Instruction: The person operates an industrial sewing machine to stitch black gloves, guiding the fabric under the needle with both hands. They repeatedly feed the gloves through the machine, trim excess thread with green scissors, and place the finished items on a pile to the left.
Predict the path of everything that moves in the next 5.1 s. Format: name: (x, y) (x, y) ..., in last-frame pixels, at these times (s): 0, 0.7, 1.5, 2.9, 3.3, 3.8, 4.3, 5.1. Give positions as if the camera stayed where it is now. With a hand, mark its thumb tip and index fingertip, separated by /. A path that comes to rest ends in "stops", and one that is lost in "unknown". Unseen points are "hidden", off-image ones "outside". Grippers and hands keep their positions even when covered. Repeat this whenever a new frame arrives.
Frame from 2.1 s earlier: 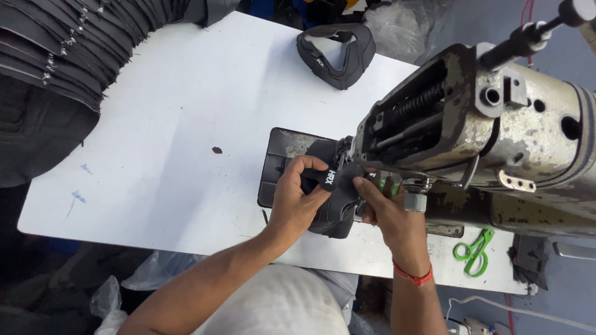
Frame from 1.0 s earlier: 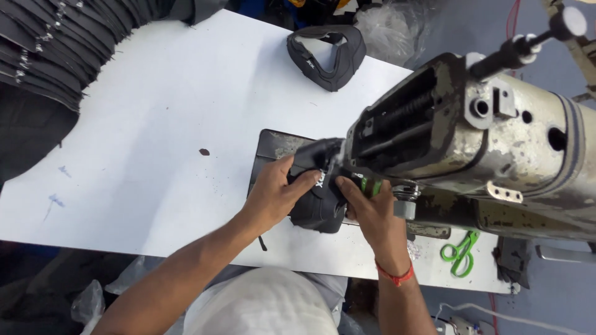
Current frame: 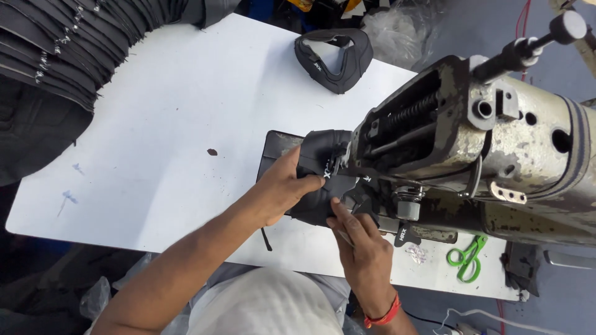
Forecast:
black fabric shoe upper: (321, 177) (328, 162) (326, 151) (313, 174) (319, 180) (319, 180) (321, 174) (321, 154)
green thread snips: (345, 237) (354, 224) (361, 206) hidden hidden hidden hidden hidden
left hand: (323, 182)/(329, 155) (333, 177)/(329, 135) (333, 164)/(323, 125) (309, 158)/(304, 130) (324, 175)/(319, 145) (321, 185)/(323, 153) (325, 174)/(329, 144) (339, 145)/(351, 128)
right hand: (331, 225)/(336, 199) (342, 209)/(346, 184) (349, 194)/(353, 169) (361, 202)/(347, 178) (364, 198)/(349, 175) (365, 199)/(351, 169) (367, 192)/(358, 171) (364, 198)/(361, 175)

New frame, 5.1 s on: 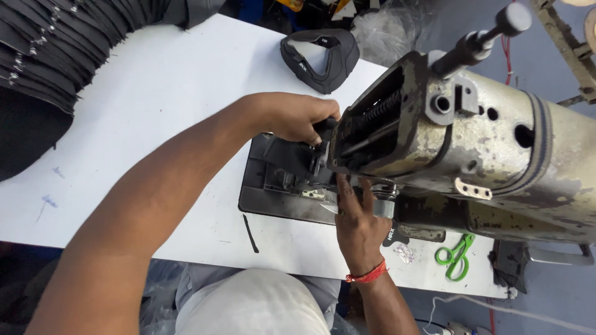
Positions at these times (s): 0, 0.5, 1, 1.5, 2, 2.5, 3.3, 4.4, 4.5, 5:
black fabric shoe upper: hidden hidden hidden outside (10, 135) (69, 162) (211, 228) (314, 312) (315, 301) (329, 279)
green thread snips: hidden hidden (325, 256) (327, 254) (327, 255) (350, 242) (390, 220) (402, 273) (406, 275) (368, 293)
black HRX logo patch: hidden hidden hidden hidden hidden hidden (369, 197) (369, 264) (374, 253) (320, 271)
left hand: (318, 144)/(331, 128) (332, 131)/(329, 119) (320, 101)/(323, 117) (246, 116)/(255, 116) outside/(0, 190) unknown
right hand: (346, 196)/(341, 174) (344, 221)/(346, 209) (321, 256)/(321, 236) (322, 253)/(323, 237) (321, 251)/(324, 237) (355, 195)/(359, 188) (371, 208)/(375, 209) (375, 267)/(372, 264) (377, 264)/(375, 255) (333, 280)/(341, 270)

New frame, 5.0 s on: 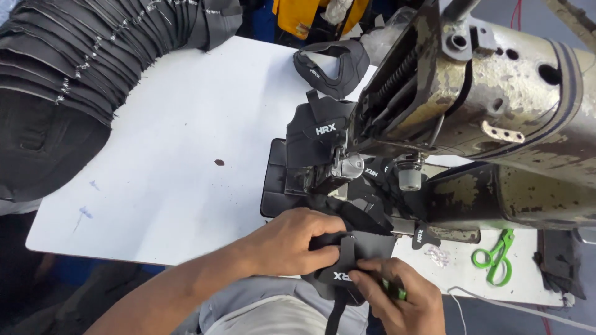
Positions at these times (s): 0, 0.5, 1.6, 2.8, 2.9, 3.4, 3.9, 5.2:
black fabric shoe upper: (352, 256) (349, 254) (327, 277) (326, 262) (327, 262) (326, 260) (326, 261) (322, 253)
green thread snips: (395, 289) (393, 283) (387, 260) (380, 250) (380, 251) (380, 248) (378, 249) (380, 242)
black HRX logo patch: (343, 270) (346, 265) (332, 275) (329, 263) (330, 263) (329, 261) (329, 262) (327, 257)
left hand: (336, 253)/(340, 242) (346, 255)/(341, 248) (331, 263)/(324, 256) (331, 250)/(320, 245) (331, 250)/(319, 245) (330, 249)/(322, 243) (329, 251)/(322, 244) (326, 242)/(318, 242)
right hand: (357, 278)/(364, 268) (359, 271)/(366, 269) (351, 278)/(370, 247) (339, 264)/(361, 239) (340, 264)/(363, 238) (341, 263)/(363, 238) (340, 263)/(364, 238) (341, 259)/(358, 226)

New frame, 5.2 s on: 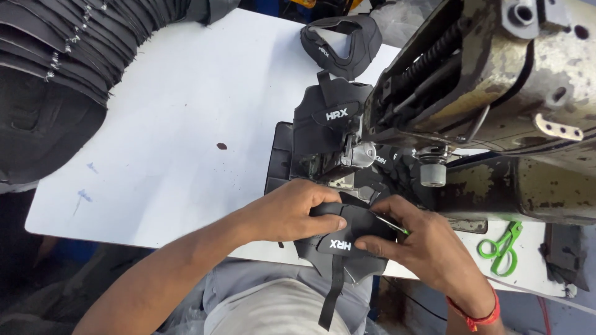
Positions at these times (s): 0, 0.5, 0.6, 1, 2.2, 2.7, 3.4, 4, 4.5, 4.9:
black fabric shoe upper: (345, 239) (341, 233) (342, 231) (340, 226) (336, 160) (338, 149) (352, 138) (347, 144) (358, 138) (355, 134)
green thread snips: (396, 227) (394, 224) (394, 222) (394, 220) hidden hidden hidden hidden (398, 177) (392, 177)
black HRX logo patch: (341, 241) (340, 239) (340, 237) (340, 235) (334, 200) (334, 189) (340, 175) (338, 175) (338, 155) (339, 146)
left hand: (341, 226)/(331, 226) (341, 223)/(332, 222) (341, 221)/(335, 221) (341, 217)/(335, 218) (334, 174)/(328, 182) (335, 166)/(328, 172) (315, 131)/(308, 108) (343, 177)/(332, 151) (339, 156)/(338, 122) (341, 156)/(350, 128)
right hand: (355, 244)/(373, 211) (355, 240)/(374, 207) (355, 238)/(375, 204) (354, 237)/(375, 202) (361, 197)/(363, 171) (356, 188)/(363, 178) (360, 170)/(362, 167) (361, 174)/(359, 167) (370, 169)/(371, 162) (377, 172)/(377, 157)

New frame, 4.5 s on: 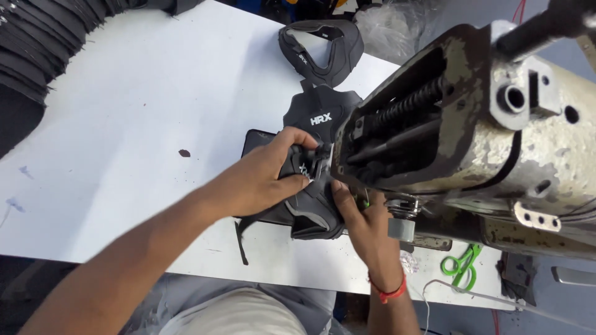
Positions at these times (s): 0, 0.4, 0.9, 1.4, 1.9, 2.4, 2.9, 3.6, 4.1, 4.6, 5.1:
black fabric shoe upper: (320, 114) (320, 114) (320, 114) (320, 114) (320, 114) (320, 114) (269, 129) (235, 105) (246, 86) (310, 15) (319, 11)
black fabric shoe upper: (312, 191) (310, 182) (324, 184) (299, 177) (315, 158) (296, 174) (257, 230) (257, 230) (257, 230) (257, 230) (297, 197)
black fabric shoe upper: (321, 51) (321, 51) (321, 51) (321, 51) (321, 51) (321, 51) (321, 51) (321, 51) (321, 51) (333, 53) hidden
green thread snips: (365, 198) (359, 198) hidden hidden hidden hidden hidden (268, 167) (289, 186) (310, 206) (380, 216)
black HRX logo patch: (307, 169) (312, 157) (309, 158) (300, 150) (314, 147) (300, 156) (306, 183) (306, 183) (306, 183) (306, 183) (304, 187)
left hand: (305, 177)/(306, 140) (307, 176)/(319, 144) (308, 165)/(299, 138) (301, 161)/(287, 135) (307, 165)/(297, 131) (304, 145)/(296, 142) (244, 154)/(235, 145) (239, 170)/(226, 173) (245, 142)/(246, 145) (254, 86)/(227, 36) (293, 215)/(306, 162)
right hand: (338, 189)/(340, 179) (345, 191)/(346, 175) (374, 173)/(361, 158) (372, 177)/(368, 166) (387, 173)/(387, 166) (389, 178)/(390, 175) (403, 240)/(408, 235) (263, 165)/(301, 170) (273, 166)/(304, 165) (282, 198)/(323, 193) (366, 208)/(364, 192)

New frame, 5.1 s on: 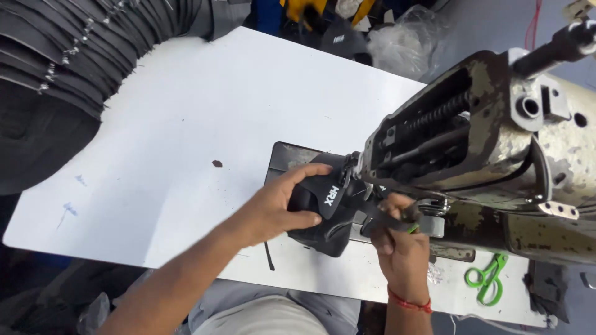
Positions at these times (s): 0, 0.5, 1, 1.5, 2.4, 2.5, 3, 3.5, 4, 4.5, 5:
green thread snips: (400, 224) (377, 212) (381, 209) (379, 209) (390, 208) (390, 207) (387, 206) (394, 206) (383, 212) (386, 202) (370, 249)
black HRX logo patch: (332, 195) (320, 194) (332, 198) (334, 199) (331, 198) (331, 197) (334, 199) (332, 196) (329, 194) (332, 189) (332, 181)
left hand: (321, 222)/(331, 173) (323, 193)/(320, 183) (321, 195)/(324, 181) (328, 197)/(333, 191) (325, 192)/(329, 193) (323, 190)/(330, 193) (329, 200)/(323, 210) (327, 199)/(318, 206) (328, 197)/(318, 201) (329, 190)/(325, 188) (327, 189)/(330, 180)
right hand: (387, 217)/(384, 202) (347, 211)/(356, 212) (354, 203)/(359, 211) (351, 201)/(357, 214) (360, 203)/(365, 198) (359, 202)/(363, 199) (356, 201)/(358, 201) (367, 196)/(365, 203) (350, 204)/(355, 209) (356, 195)/(354, 207) (344, 231)/(359, 211)

